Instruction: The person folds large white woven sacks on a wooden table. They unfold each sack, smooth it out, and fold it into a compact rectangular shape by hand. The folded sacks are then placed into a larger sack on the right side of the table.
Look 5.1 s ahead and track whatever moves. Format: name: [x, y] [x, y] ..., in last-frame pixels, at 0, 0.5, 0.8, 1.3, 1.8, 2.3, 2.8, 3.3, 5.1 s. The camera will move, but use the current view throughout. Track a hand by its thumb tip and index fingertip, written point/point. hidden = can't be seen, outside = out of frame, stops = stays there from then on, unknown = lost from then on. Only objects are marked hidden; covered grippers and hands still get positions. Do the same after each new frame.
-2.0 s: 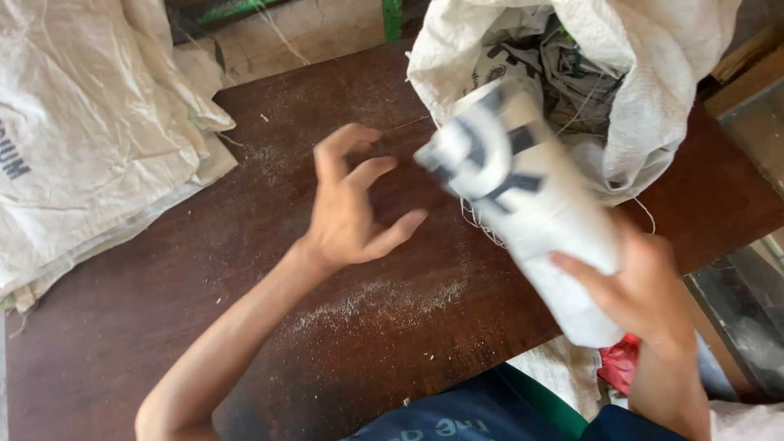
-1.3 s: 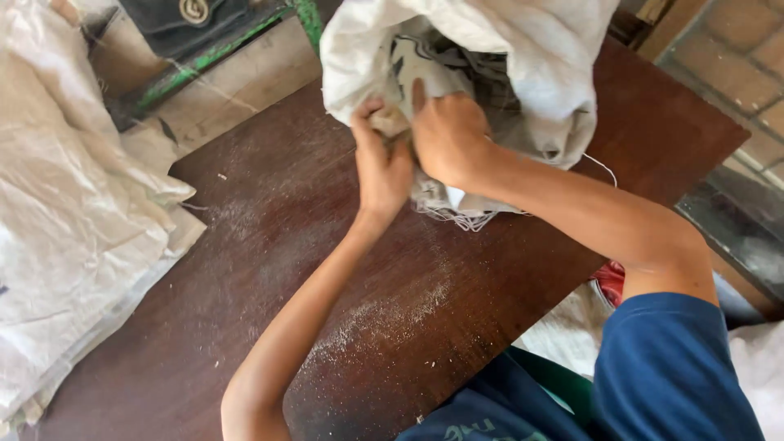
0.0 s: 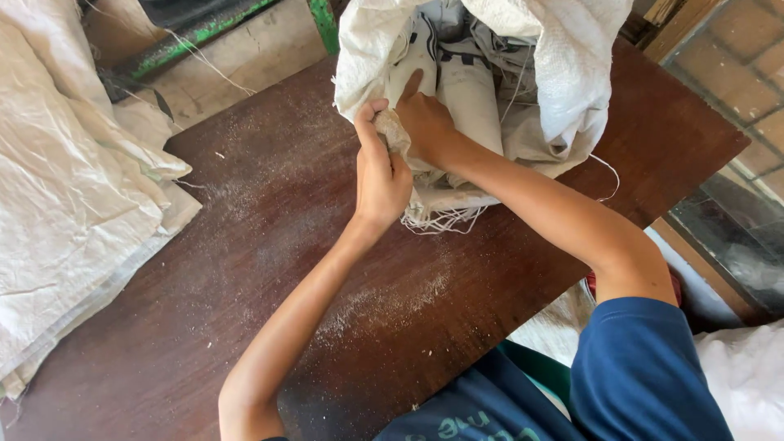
rolled cream sack: [416, 67] [405, 90] [400, 120] [405, 115] stops
large open white woven sack: [478, 86] [477, 74] [478, 81] [409, 111] stops
white sack with blue lettering: [55, 190] [55, 190] [55, 190] [55, 190] outside outside outside outside outside
left hand: [387, 152]/[376, 97] [381, 148]/[359, 97] [355, 158]/[343, 116] [107, 257]/[48, 247] outside outside [83, 294]/outside outside [86, 332]/[9, 269]
right hand: [415, 142]/[422, 67] [411, 164]/[401, 130] [363, 225]/[370, 214] [277, 242]/[264, 233] [263, 245]/[248, 228] [160, 216]/[166, 203] [39, 183]/[54, 185] [29, 154]/[59, 129] unknown

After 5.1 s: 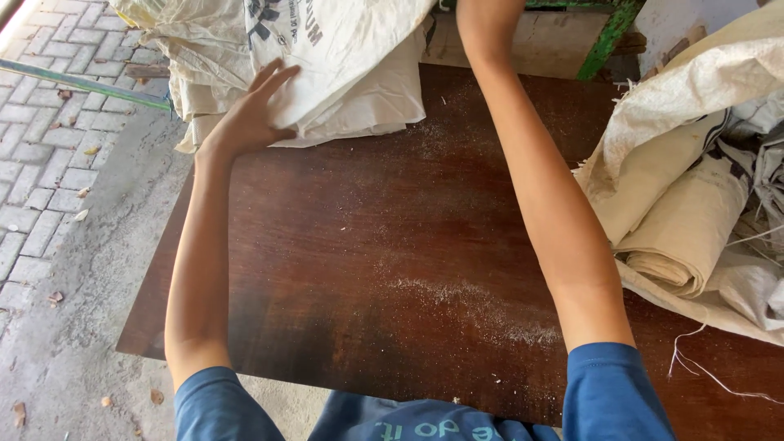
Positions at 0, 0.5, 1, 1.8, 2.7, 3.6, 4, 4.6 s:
large open white woven sack: [692, 184] [692, 184] [692, 184] [692, 184] [692, 184] [692, 184] [767, 183] [758, 179]
white sack with blue lettering: [331, 43] [344, 51] [346, 48] [276, 60] [313, 47] [329, 35] [346, 53] [346, 53]
white sack with black GARAM BERYODIUM print: hidden hidden hidden [462, 98] [443, 167] [461, 216] [478, 226] [484, 234]
left hand: [299, 147]/[299, 69] [257, 109]/[247, 74] [268, 97]/[277, 93] [164, 57]/[176, 32] [295, 90]/[348, 64] [314, 114]/[354, 51] [435, 195]/[437, 160] [440, 204]/[448, 174]

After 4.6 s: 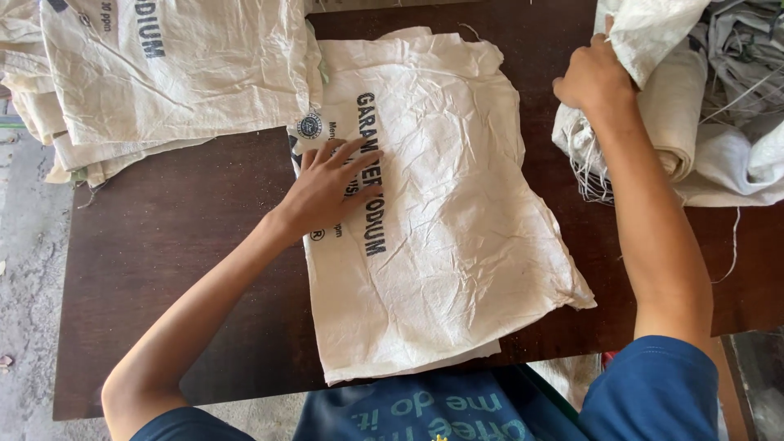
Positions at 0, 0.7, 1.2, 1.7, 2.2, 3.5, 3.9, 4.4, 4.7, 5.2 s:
large open white woven sack: [686, 92] [694, 108] stops
white sack with blue lettering: [184, 61] [153, 48] [173, 66] stops
white sack with black GARAM BERYODIUM print: [429, 208] [420, 211] [430, 206] [416, 203] [430, 199] [421, 195] [426, 194] [427, 200] [423, 205] [416, 198]
left hand: [376, 187]/[378, 152] [276, 85]/[276, 77] [324, 103]/[310, 95] [359, 139]/[332, 111] [359, 137]/[333, 109] [341, 129]/[326, 106] [337, 129]/[321, 106] [338, 130]/[321, 106] [416, 170]/[408, 117] [418, 179]/[410, 126]
right hand: [553, 84]/[581, 69] [413, 133]/[453, 68] [499, 91]/[529, 72] [495, 83]/[524, 45] [494, 71]/[519, 40] [505, 29]/[520, 11] [538, 14]/[549, 3] [540, 50]/[514, 53] [525, 115]/[522, 97] [537, 146]/[547, 106]

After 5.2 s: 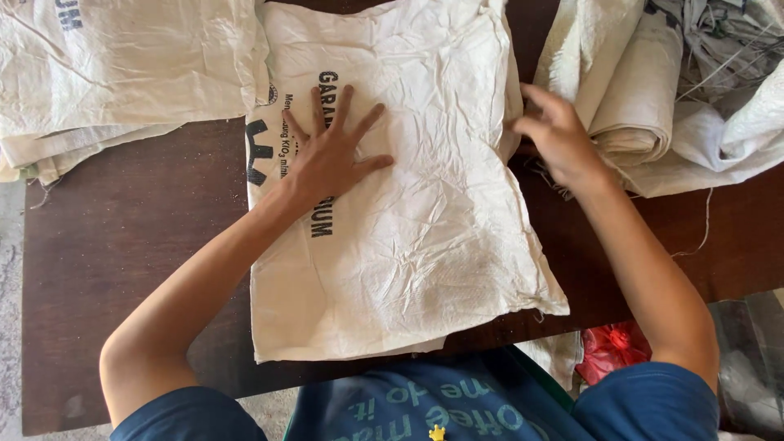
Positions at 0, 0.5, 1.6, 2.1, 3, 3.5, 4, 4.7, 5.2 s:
white sack with black GARAM BERYODIUM print: [392, 184] [399, 184] [392, 181] [404, 176] [400, 175] [390, 173] [385, 98] [399, 102] [390, 113]
left hand: [393, 164]/[382, 109] [393, 163]/[383, 108] [395, 196]/[396, 148] [272, 171]/[301, 159] [265, 188]/[280, 178] [256, 135]/[253, 126] [257, 145]/[262, 132] [251, 156]/[245, 182] [248, 154]/[224, 133]
right hand: [512, 126]/[522, 85] [525, 180]/[526, 152] [468, 278]/[450, 217] [537, 171]/[491, 172] [544, 155]/[490, 168] [514, 208]/[489, 166] [504, 144]/[506, 118] [515, 125]/[513, 122] [511, 164]/[538, 123]

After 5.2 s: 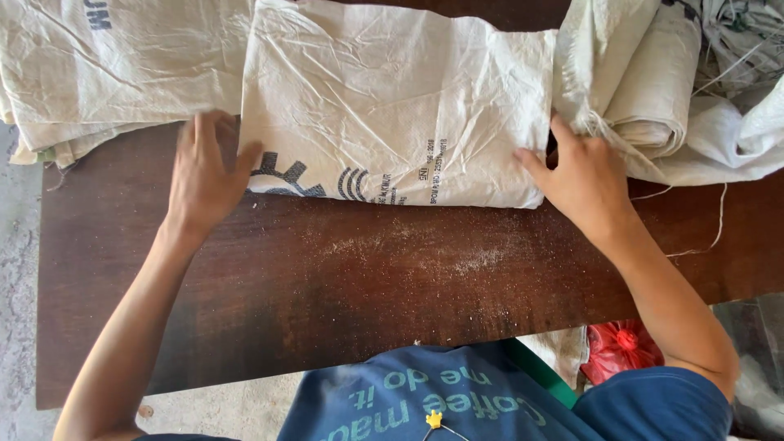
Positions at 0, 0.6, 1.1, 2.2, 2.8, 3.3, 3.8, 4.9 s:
white sack with blue lettering: [129, 55] [137, 61] [125, 53] [132, 45] [115, 33] [114, 30] [180, 92] [180, 92]
white sack with black GARAM BERYODIUM print: [398, 108] [408, 113] [387, 130] [415, 158] [424, 157] [422, 153] [408, 148] [419, 132]
left hand: [257, 149]/[234, 128] [257, 94]/[247, 46] [225, 54]/[179, 9] [235, 75]/[217, 48] [283, 53]/[270, 30] [252, 38]/[241, 15] [298, 94]/[345, 69] [352, 241]/[389, 212]
right hand: [519, 160]/[547, 119] [442, 178]/[410, 109] [410, 181]/[405, 113] [424, 181]/[459, 124] [430, 181]/[463, 124] [427, 174]/[466, 121] [440, 282]/[413, 197] [459, 230]/[440, 199]

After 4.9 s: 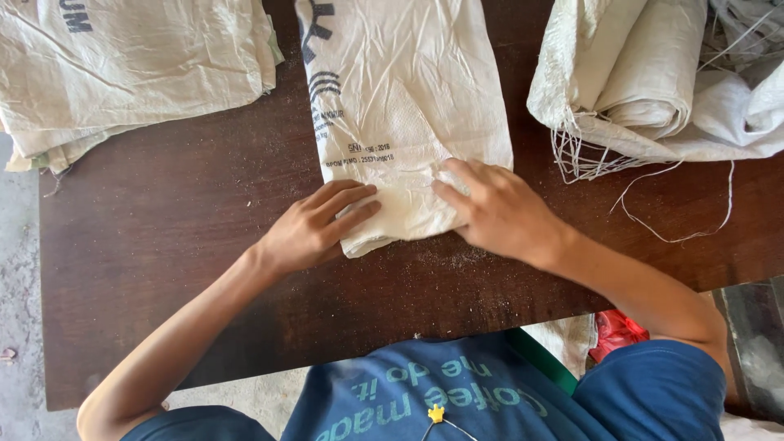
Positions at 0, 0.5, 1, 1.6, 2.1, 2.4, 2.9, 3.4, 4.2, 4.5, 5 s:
white sack with black GARAM BERYODIUM print: [407, 116] [406, 124] [408, 129] [406, 112] [508, 75] [530, 83] [480, 84] [475, 87] [536, 92] [496, 95] [500, 94]
left hand: [344, 232]/[379, 201] [353, 227]/[372, 208] [372, 277]/[382, 225] [336, 207]/[343, 189] [368, 126]/[353, 69] [380, 134]/[367, 75] [383, 137]/[367, 73] [397, 145]/[379, 79] [376, 132]/[386, 133] [406, 164]/[409, 156] [419, 198]/[425, 179]
right hand: [453, 216]/[431, 185] [448, 208]/[425, 191] [447, 209]/[421, 191] [460, 173]/[440, 163] [529, 120]/[517, 136] [523, 129]/[514, 137] [517, 124]/[509, 135] [497, 136]/[493, 146] [518, 115]/[527, 105] [501, 123]/[506, 110] [502, 122]/[507, 107]

